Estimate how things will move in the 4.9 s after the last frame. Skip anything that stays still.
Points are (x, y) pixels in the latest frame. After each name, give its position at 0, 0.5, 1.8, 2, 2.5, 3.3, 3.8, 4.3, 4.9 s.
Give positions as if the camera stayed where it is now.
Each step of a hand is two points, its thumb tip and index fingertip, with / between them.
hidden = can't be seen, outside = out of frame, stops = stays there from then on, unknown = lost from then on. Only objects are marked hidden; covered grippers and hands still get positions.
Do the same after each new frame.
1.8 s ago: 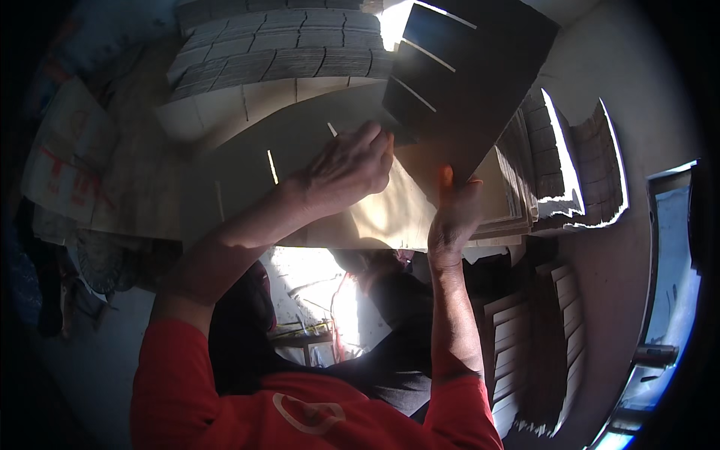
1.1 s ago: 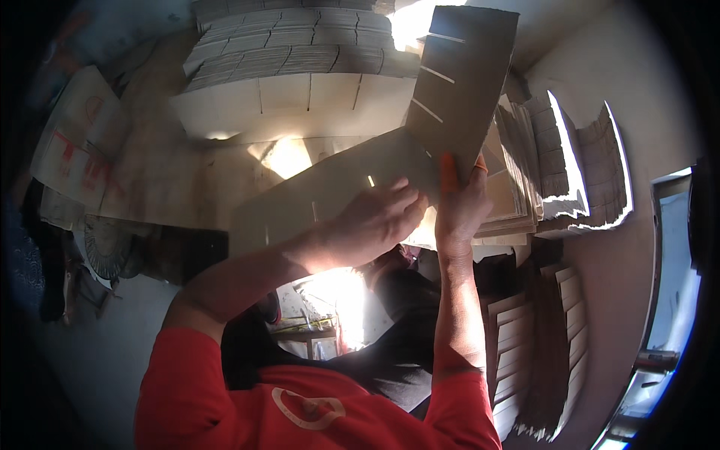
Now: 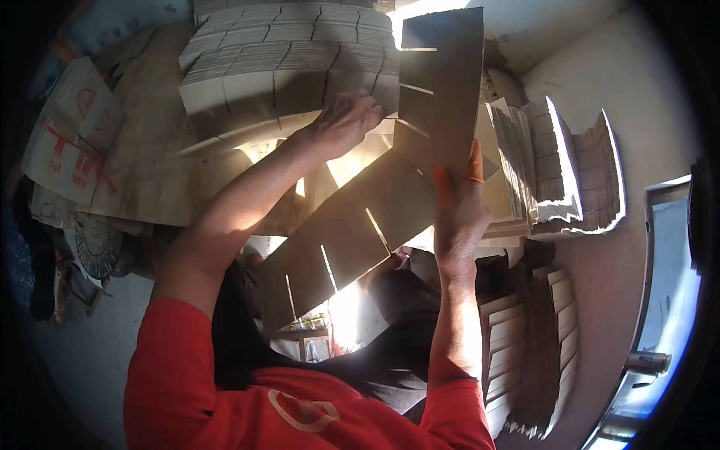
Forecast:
short slotted cardboard divider: (441, 92) (437, 116) (429, 116) (428, 120) (441, 127) (419, 126) (426, 112) (423, 106) (419, 106)
long slotted cardboard strip: (353, 231) (356, 247) (371, 256) (372, 257) (369, 263) (326, 192) (326, 216) (326, 231) (326, 236)
long slotted cardboard strip: (295, 126) (324, 152) (326, 157) (331, 157) (350, 165) (325, 165) (321, 169) (322, 176) (324, 181)
left hand: (360, 117)/(369, 118) (390, 151)/(397, 153) (379, 152)/(392, 153) (382, 154)/(393, 155) (407, 182)/(414, 183) (297, 187)/(343, 154) (343, 78)/(350, 65) (342, 89)/(350, 83) (346, 97)/(351, 95)
right hand: (443, 176)/(477, 137) (447, 185)/(476, 148) (442, 183)/(462, 149) (441, 183)/(459, 150) (443, 181)/(456, 156) (421, 180)/(429, 181) (425, 183)/(429, 180) (427, 192)/(435, 166) (424, 191)/(430, 174)

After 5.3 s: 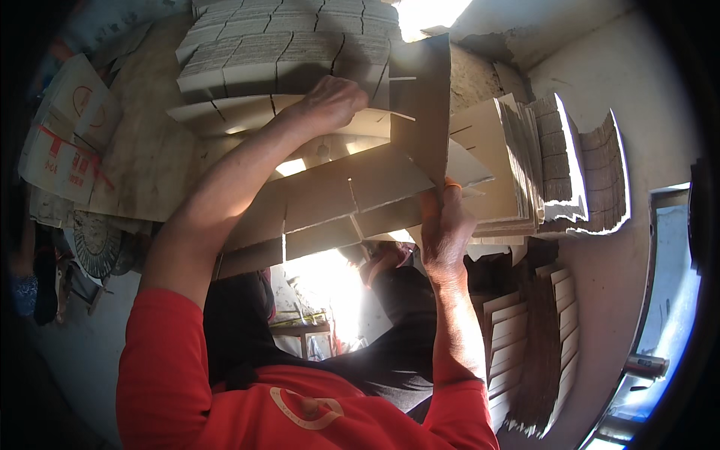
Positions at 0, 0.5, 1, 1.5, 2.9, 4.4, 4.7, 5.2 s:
short slotted cardboard divider: (421, 107) (423, 126) (422, 115) (424, 115) (428, 159) hidden hidden hidden
long slotted cardboard strip: (332, 234) (329, 233) (330, 231) (330, 236) (320, 217) (322, 209) stops
long slotted cardboard strip: (328, 191) (331, 195) (329, 192) (328, 201) (325, 168) (314, 161) stops
long slotted cardboard strip: (298, 116) (324, 127) (335, 144) (331, 153) (326, 140) (309, 128) stops
long slotted cardboard strip: (290, 79) (290, 79) (299, 92) (293, 106) (321, 110) (301, 101) stops
short slotted cardboard divider: hidden (483, 160) (483, 160) (483, 160) (483, 160) (462, 129) (432, 132) (436, 127)
left hand: (345, 108)/(346, 110) (374, 132)/(380, 134) (349, 72)/(353, 56) (346, 85)/(352, 83) (258, 152)/(261, 133) (309, 198)/(311, 181) (311, 198)/(312, 185) (315, 198)/(314, 184)
right hand: (429, 191)/(433, 177) (423, 193)/(430, 183) (424, 195)/(434, 171) (428, 195)/(434, 179) (449, 223)/(452, 190) (521, 171)/(538, 134) (488, 180)/(506, 136) (489, 172)/(512, 124)

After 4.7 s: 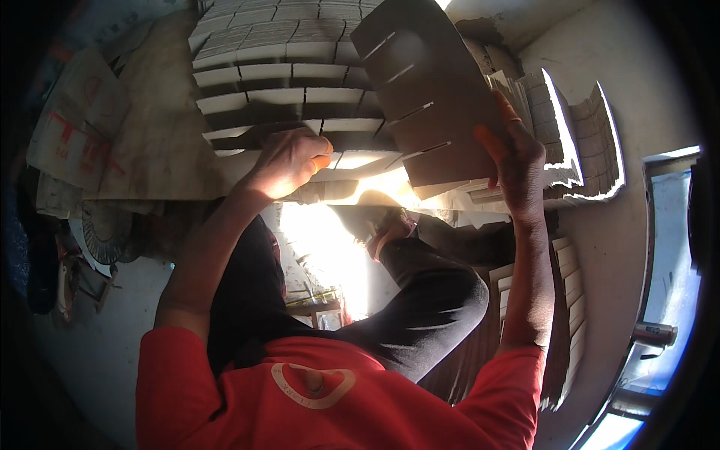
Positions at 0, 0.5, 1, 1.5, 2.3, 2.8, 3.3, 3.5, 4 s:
short slotted cardboard divider: (430, 92) (432, 88) (418, 97) (410, 95) (385, 96) (384, 95) (386, 104) stops
left hand: (323, 162)/(324, 151) (327, 161)/(326, 150) (331, 157)/(322, 151) (323, 117)/(324, 100) (326, 131)/(328, 126) (334, 102)/(323, 95) (320, 102)/(313, 94) (328, 77)/(328, 67) (316, 76)/(312, 71)
right hand: (482, 132)/(494, 95) (482, 125)/(498, 85) (467, 138)/(483, 97) (457, 132)/(463, 89) (425, 163)/(424, 106) (427, 169)/(430, 116) (422, 175)/(420, 126) (425, 178)/(424, 129) (422, 176)/(423, 121)

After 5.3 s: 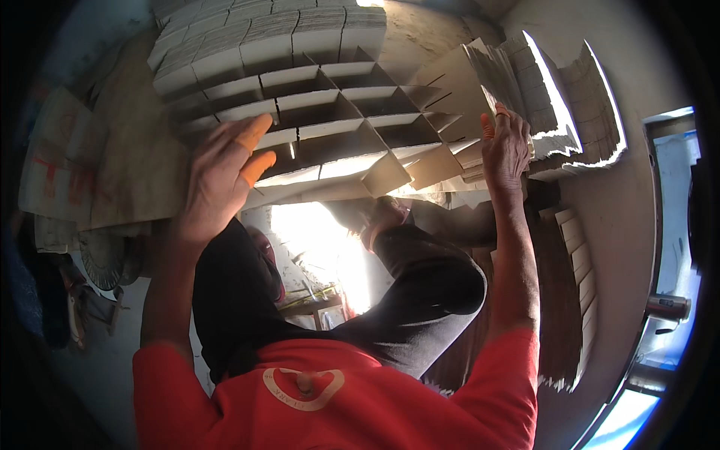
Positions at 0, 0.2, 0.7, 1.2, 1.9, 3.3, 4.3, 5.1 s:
long slotted cardboard strip: (321, 174) (321, 174) (321, 174) (307, 182) (301, 176) (317, 170) (295, 184) (312, 171)
short slotted cardboard divider: (464, 99) (467, 100) (499, 57) (316, 93) (299, 95) (301, 131) hidden hidden
short slotted cardboard divider: hidden hidden (451, 99) hidden hidden (469, 91) (257, 96) (234, 100)
left hand: (265, 156)/(269, 116) (260, 185)/(257, 150) (270, 190)/(262, 159) (271, 187)/(269, 178) (271, 186)/(265, 177) (259, 188)/(252, 166) (242, 186)/(241, 170) (246, 180)/(247, 164)
right hand: (482, 121)/(494, 107) (486, 133)/(500, 122) (525, 103)/(536, 102) (407, 126)/(416, 68) (373, 118)/(374, 58) (488, 116)/(502, 111) (301, 111)/(300, 47) (264, 111)/(253, 52)

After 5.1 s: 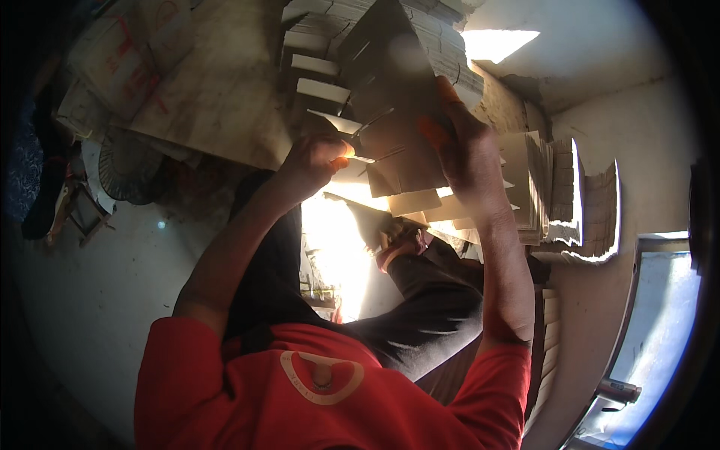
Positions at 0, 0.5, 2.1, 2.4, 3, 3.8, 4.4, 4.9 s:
short slotted cardboard divider: (478, 163) (478, 163) (457, 257) (478, 291) (471, 375) hidden hidden hidden
short slotted cardboard divider: (396, 101) (368, 100) hidden hidden hidden hidden hidden hidden
short slotted cardboard divider: hidden (505, 184) (505, 184) (505, 184) (505, 184) (505, 184) (507, 177) (563, 159)
left hand: (345, 164)/(351, 151) (346, 163)/(351, 152) (364, 176)/(379, 158) (427, 251)/(454, 220) (398, 240)/(422, 228) (371, 221)/(382, 212) (403, 98)/(416, 77) (409, 72)/(416, 69)
right hand: (426, 126)/(438, 81) (390, 140)/(385, 100) (409, 237)/(417, 194) (493, 341)/(512, 326) (477, 390)/(486, 384) (533, 265)/(538, 266) (524, 203)/(534, 207) (565, 198)/(562, 206)

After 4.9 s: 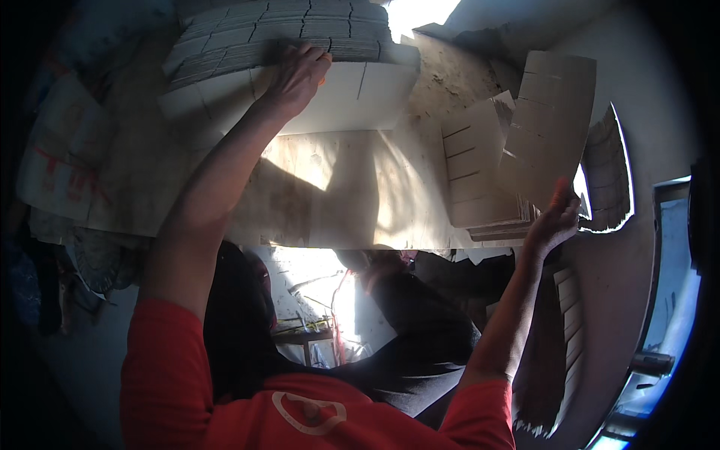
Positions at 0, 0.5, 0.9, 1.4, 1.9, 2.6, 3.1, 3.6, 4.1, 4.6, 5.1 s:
short slotted cardboard divider: (548, 126) (493, 111) (474, 116) (463, 121) (438, 112) (446, 97) (439, 100) (438, 108) (448, 106) (442, 93) (435, 92)
long slotted cardboard strip: (290, 99) (293, 100) (292, 114) (315, 141) (329, 160) (340, 203) (334, 208) (342, 209) (346, 203) (344, 235) (338, 239)
long slotted cardboard strip: hidden hidden hidden (298, 96) (298, 96) (291, 100) (298, 119) (337, 137) (354, 168) (352, 194) (344, 195)
left hand: (319, 74)/(326, 68) (324, 74)/(331, 65) (329, 103)/(333, 96) (369, 141)/(369, 145) (397, 172)/(396, 175) (333, 74)/(341, 57) (348, 96)/(357, 97) (382, 125)/(388, 123) (402, 151)/(395, 125) (330, 73)/(340, 62) (345, 74)/(351, 68)
right hand: (560, 177)/(558, 185) (507, 187)/(525, 177) (487, 183)/(512, 168) (475, 185)/(507, 165) (440, 192)/(462, 160) (442, 190)/(479, 158) (441, 195)/(473, 155) (443, 199)/(472, 158) (441, 201)/(469, 164) (439, 206)/(470, 165) (443, 206)/(464, 168)

